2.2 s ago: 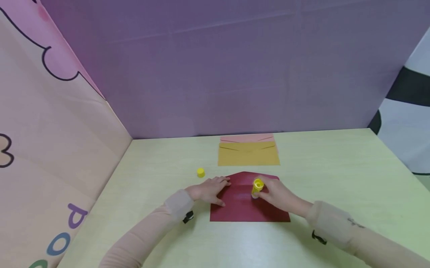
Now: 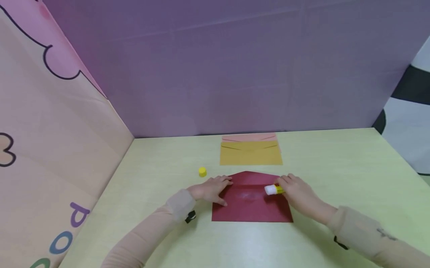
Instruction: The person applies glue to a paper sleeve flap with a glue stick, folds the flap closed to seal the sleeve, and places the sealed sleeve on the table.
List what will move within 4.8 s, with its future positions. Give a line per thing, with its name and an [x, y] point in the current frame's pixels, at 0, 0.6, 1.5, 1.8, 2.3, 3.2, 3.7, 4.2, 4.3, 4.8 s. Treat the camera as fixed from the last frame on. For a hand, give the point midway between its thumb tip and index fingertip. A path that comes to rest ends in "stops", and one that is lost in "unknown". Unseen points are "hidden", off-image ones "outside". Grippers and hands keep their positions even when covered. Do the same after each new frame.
yellow glue stick: [276, 190] [298, 174] [316, 168] stops
right hand: [280, 189] [297, 175] [315, 168] [317, 167] [317, 168] [315, 167] [283, 178] [272, 185] stops

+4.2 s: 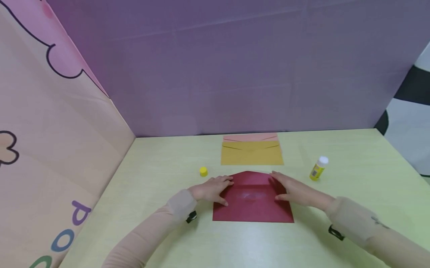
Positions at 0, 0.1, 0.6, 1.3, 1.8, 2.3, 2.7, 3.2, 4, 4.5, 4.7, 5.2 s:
right hand: [273, 185] [272, 186] [270, 186] [271, 192] [272, 195] [272, 196] [268, 196] [243, 204] unknown

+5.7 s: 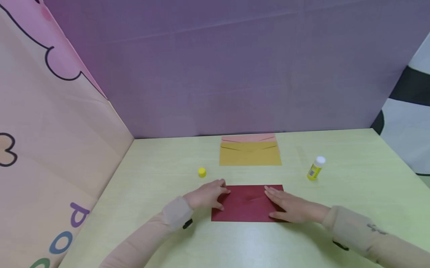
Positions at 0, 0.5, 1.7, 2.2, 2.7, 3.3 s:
dark red envelope: [250, 203] [251, 203] [251, 202] [251, 199] [254, 184] hidden
left hand: [229, 201] [227, 202] [218, 197] [216, 193] [220, 180] unknown
right hand: [267, 202] [272, 195] [291, 194] [289, 195] [291, 182] unknown

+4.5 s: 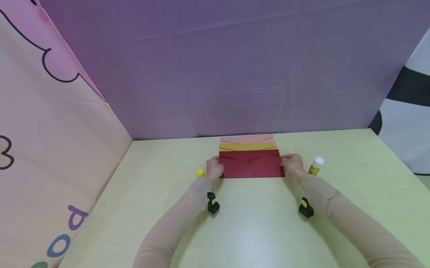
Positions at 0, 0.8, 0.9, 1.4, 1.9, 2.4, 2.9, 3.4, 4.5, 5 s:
yellow glue stick: [315, 168] [315, 168] [315, 168] [315, 168] [315, 168] [315, 168] [315, 168] [315, 169] [301, 167] [281, 173]
left hand: [221, 161] [221, 162] [221, 162] [227, 162] [231, 171] [230, 182] [226, 189] [225, 193] [232, 194] [242, 191]
right hand: [282, 161] [281, 162] [281, 162] [282, 165] [292, 177] [310, 182] [320, 179] [317, 169] [301, 167] [281, 172]

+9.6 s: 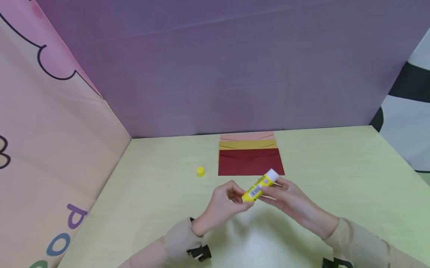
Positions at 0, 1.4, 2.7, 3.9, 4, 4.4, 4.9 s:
yellow glue stick: [260, 187] [261, 189] [273, 194] [274, 194] [274, 194] [273, 194] hidden
small yellow glue cap: [200, 171] [200, 171] [200, 171] [200, 168] [201, 167] [212, 169] hidden
left hand: [250, 199] [255, 204] [205, 167] [203, 167] [204, 166] [213, 169] unknown
right hand: [260, 184] [261, 182] [270, 195] stops

